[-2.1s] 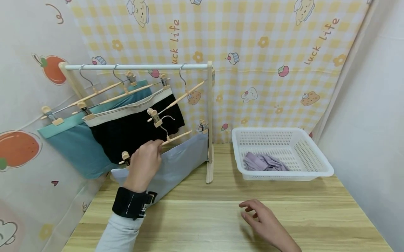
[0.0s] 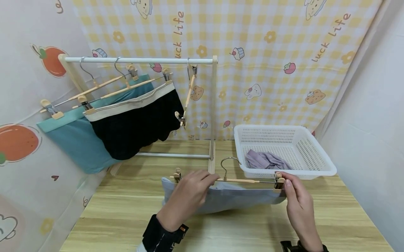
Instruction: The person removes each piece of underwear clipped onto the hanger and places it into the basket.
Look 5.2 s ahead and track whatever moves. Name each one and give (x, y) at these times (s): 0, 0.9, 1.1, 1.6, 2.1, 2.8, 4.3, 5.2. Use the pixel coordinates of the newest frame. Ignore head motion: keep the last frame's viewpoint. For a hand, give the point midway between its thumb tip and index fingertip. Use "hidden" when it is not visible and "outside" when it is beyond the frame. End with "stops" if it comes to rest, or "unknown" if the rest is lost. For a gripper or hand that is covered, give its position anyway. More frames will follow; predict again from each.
light gray-blue underwear: (226, 199) (227, 203) (227, 204) (230, 210) (229, 212) (229, 212) (231, 218) (228, 213)
wooden clip hanger: (225, 180) (226, 184) (226, 184) (228, 186) (227, 186) (229, 186) (239, 193) (246, 191)
left hand: (214, 182) (215, 186) (215, 186) (217, 188) (216, 187) (217, 188) (228, 196) (218, 182)
right hand: (282, 178) (278, 182) (278, 183) (279, 184) (279, 183) (272, 182) (238, 196) (243, 193)

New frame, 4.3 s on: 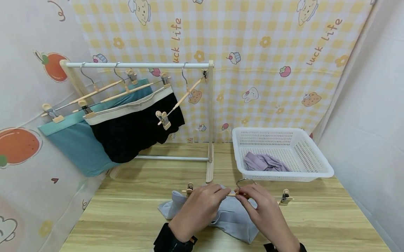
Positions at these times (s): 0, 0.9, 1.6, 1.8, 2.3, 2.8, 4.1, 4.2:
wooden clip hanger: (236, 193) (243, 191) (247, 190) (246, 191) (245, 191) stops
left hand: (225, 196) (215, 183) (202, 183) (200, 184) (199, 184) (199, 184) (208, 180) (211, 181)
right hand: (235, 197) (241, 194) (245, 193) (245, 193) (242, 193) stops

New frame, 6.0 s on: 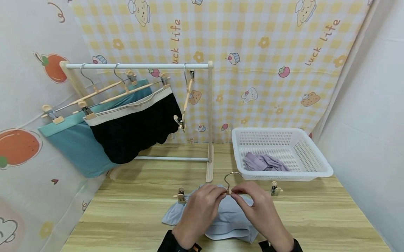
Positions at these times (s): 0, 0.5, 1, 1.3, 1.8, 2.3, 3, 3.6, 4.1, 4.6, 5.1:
light gray-blue underwear: (226, 219) (226, 219) (226, 219) (226, 219) (213, 213) (214, 213) (213, 214) (211, 215) (216, 213) (235, 189) (259, 161)
wooden clip hanger: (228, 193) (213, 188) (199, 183) (197, 182) (196, 182) (197, 182) (196, 182) (195, 182) (193, 182) (191, 182) (190, 183)
left hand: (224, 196) (211, 190) (196, 185) (194, 184) (193, 184) (194, 184) (194, 185) (193, 184) (191, 184) stops
right hand: (230, 195) (231, 195) (222, 199) (214, 202) (207, 218) (207, 218) (214, 220) (216, 223) (227, 217) (248, 194) (271, 166)

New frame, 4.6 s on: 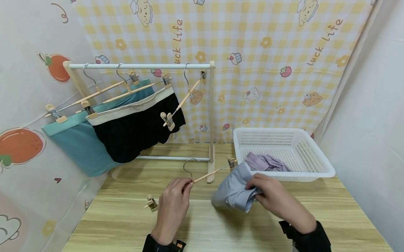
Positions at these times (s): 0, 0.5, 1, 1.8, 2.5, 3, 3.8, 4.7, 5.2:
light gray-blue underwear: (236, 189) (261, 161) (272, 138) (277, 160) stops
wooden clip hanger: (192, 182) (191, 183) (192, 184) (189, 184) (187, 184) (185, 185) (173, 182) (154, 148) (149, 122)
left hand: (189, 184) (189, 185) (188, 186) (186, 186) (184, 186) (182, 187) (170, 185) (149, 150) (144, 122)
right hand: (249, 194) (273, 166) (283, 136) (286, 135) (271, 156) (253, 185) (253, 203) (258, 206) (261, 206)

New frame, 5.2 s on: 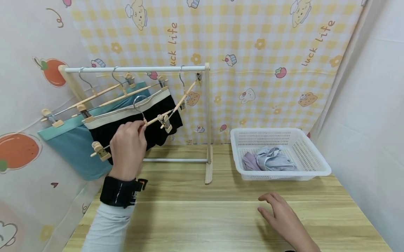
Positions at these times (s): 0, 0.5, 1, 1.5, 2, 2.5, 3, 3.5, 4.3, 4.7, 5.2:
wooden clip hanger: (145, 124) (150, 99) (153, 89) (155, 94) (158, 97) stops
black underwear with beige waistband: (149, 132) (149, 132) (149, 132) (149, 132) (149, 132) (149, 132) (149, 132) (149, 132) (132, 134) stops
left hand: (140, 125) (146, 99) (149, 89) (149, 96) (151, 102) (148, 99) (124, 84) (105, 94) (110, 99) (107, 96) (107, 94)

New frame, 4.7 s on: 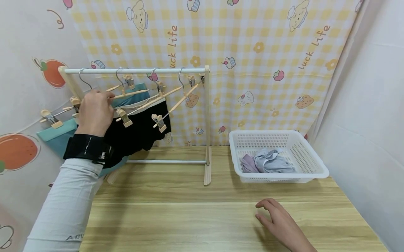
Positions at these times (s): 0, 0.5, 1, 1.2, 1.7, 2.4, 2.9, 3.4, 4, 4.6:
black underwear with beige waistband: (130, 134) (130, 135) (130, 141) (134, 146) (151, 161) (169, 173) (185, 180) (203, 190) (213, 205) (214, 211)
wooden clip hanger: (124, 95) (123, 92) (123, 104) (127, 113) (144, 132) (171, 149) (187, 154) (201, 165) (212, 186) (209, 195)
left hand: (107, 97) (107, 95) (107, 107) (111, 116) (130, 135) (157, 151) (172, 157) (186, 168) (197, 188) (196, 198)
right hand: (254, 213) (253, 214) (254, 214) (253, 215) (253, 215) (254, 216) (254, 213) (258, 202) (262, 185) (255, 192)

